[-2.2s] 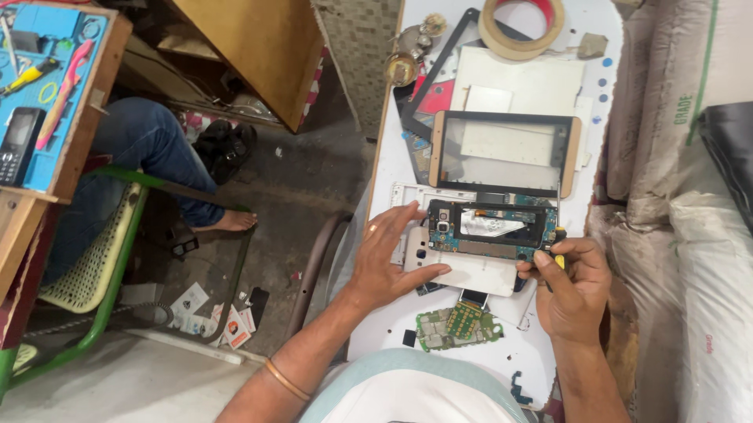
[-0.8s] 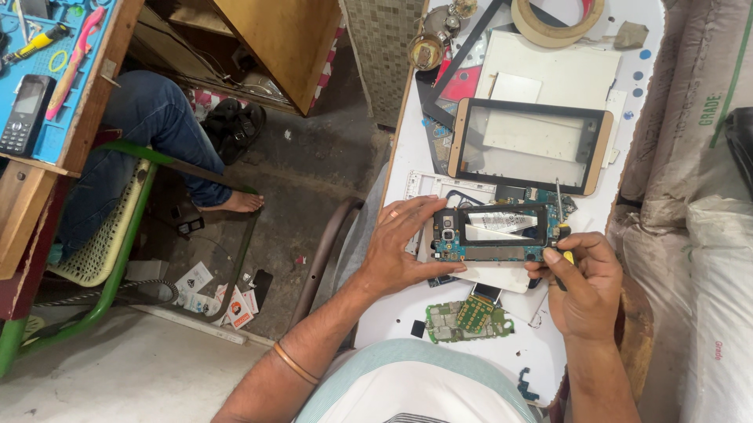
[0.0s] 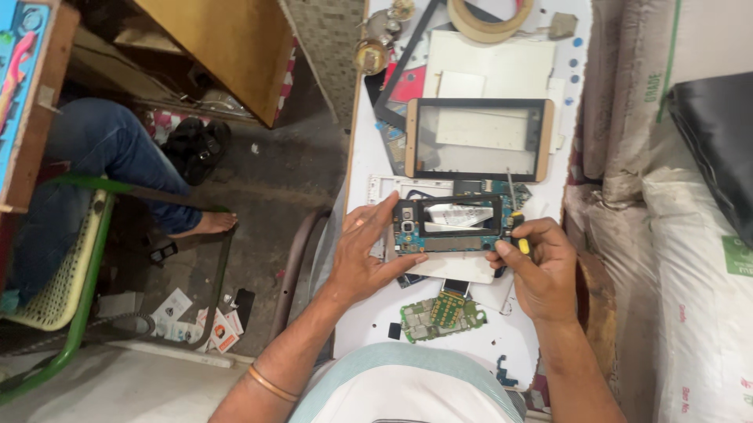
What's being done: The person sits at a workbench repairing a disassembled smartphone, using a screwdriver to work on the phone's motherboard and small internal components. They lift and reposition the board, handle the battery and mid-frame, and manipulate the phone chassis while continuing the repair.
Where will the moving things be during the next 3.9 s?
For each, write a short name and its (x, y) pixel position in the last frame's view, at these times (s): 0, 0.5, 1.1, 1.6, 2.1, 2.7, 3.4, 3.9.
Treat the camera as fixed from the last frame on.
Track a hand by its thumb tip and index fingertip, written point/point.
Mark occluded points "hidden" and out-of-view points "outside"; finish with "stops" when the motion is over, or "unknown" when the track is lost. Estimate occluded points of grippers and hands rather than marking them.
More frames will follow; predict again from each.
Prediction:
phone motherboard on black mid-frame: (453, 227) (449, 223) (448, 222) (452, 219) (458, 222) (444, 228) (448, 225) (432, 197)
yellow and black screwdriver: (520, 231) (514, 234) (513, 234) (513, 232) (523, 235) (507, 252) (514, 237) (534, 233)
left hand: (422, 263)/(395, 195) (414, 253)/(386, 188) (415, 254)/(386, 189) (414, 249)/(389, 190) (421, 255)/(393, 199) (427, 249)/(417, 221) (433, 246)/(407, 186) (416, 218)/(384, 164)
right hand: (506, 246)/(518, 235) (493, 251)/(510, 233) (486, 253)/(509, 236) (494, 243)/(509, 233) (492, 249)/(519, 237) (476, 264)/(503, 257) (497, 245)/(511, 243) (508, 241)/(522, 236)

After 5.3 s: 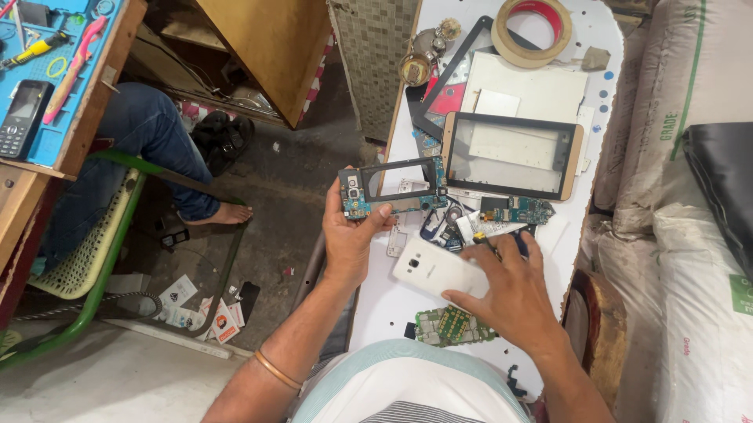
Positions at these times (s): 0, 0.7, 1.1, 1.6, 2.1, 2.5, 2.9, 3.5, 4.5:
yellow and black screwdriver: (480, 237) (561, 224) (575, 167) (541, 146) (555, 215) (543, 229) (505, 272) (475, 270) (530, 193)
white phone back housing: (442, 273) (504, 235) (523, 170) (500, 150) (503, 155) stops
green circuit board with metal shields: (454, 328) (454, 328) (454, 328) (454, 328) (454, 328) (454, 328) (454, 328) (454, 328) (486, 218)
keypad board with small screen: (454, 321) (454, 321) (454, 321) (454, 321) (454, 321) (454, 321) (454, 321) (468, 266) (469, 272)
dark blue phone back frame: (500, 242) (500, 242) (505, 213) (503, 217) (508, 218) (503, 222) (494, 222) stops
right hand: (448, 296)/(468, 256) (529, 259)/(544, 247) (528, 190)/(547, 181) (507, 176)/(523, 165) (526, 226)/(553, 209) (537, 246)/(531, 239) (512, 299)/(484, 277) (461, 311)/(458, 277) (494, 250)/(513, 200)

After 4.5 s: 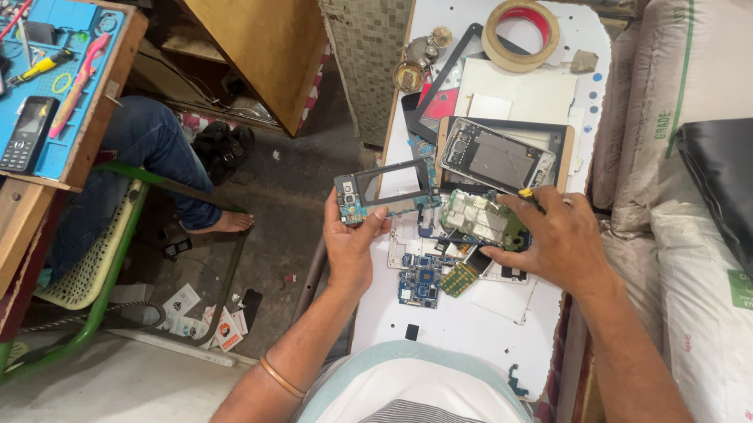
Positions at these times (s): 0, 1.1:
phone motherboard on black mid-frame: (387, 192) (430, 227)
yellow and black screwdriver: (526, 194) (537, 316)
left hand: (382, 210)/(354, 180) (409, 239)/(385, 193)
right hand: (492, 251)/(509, 202) (508, 308)/(531, 283)

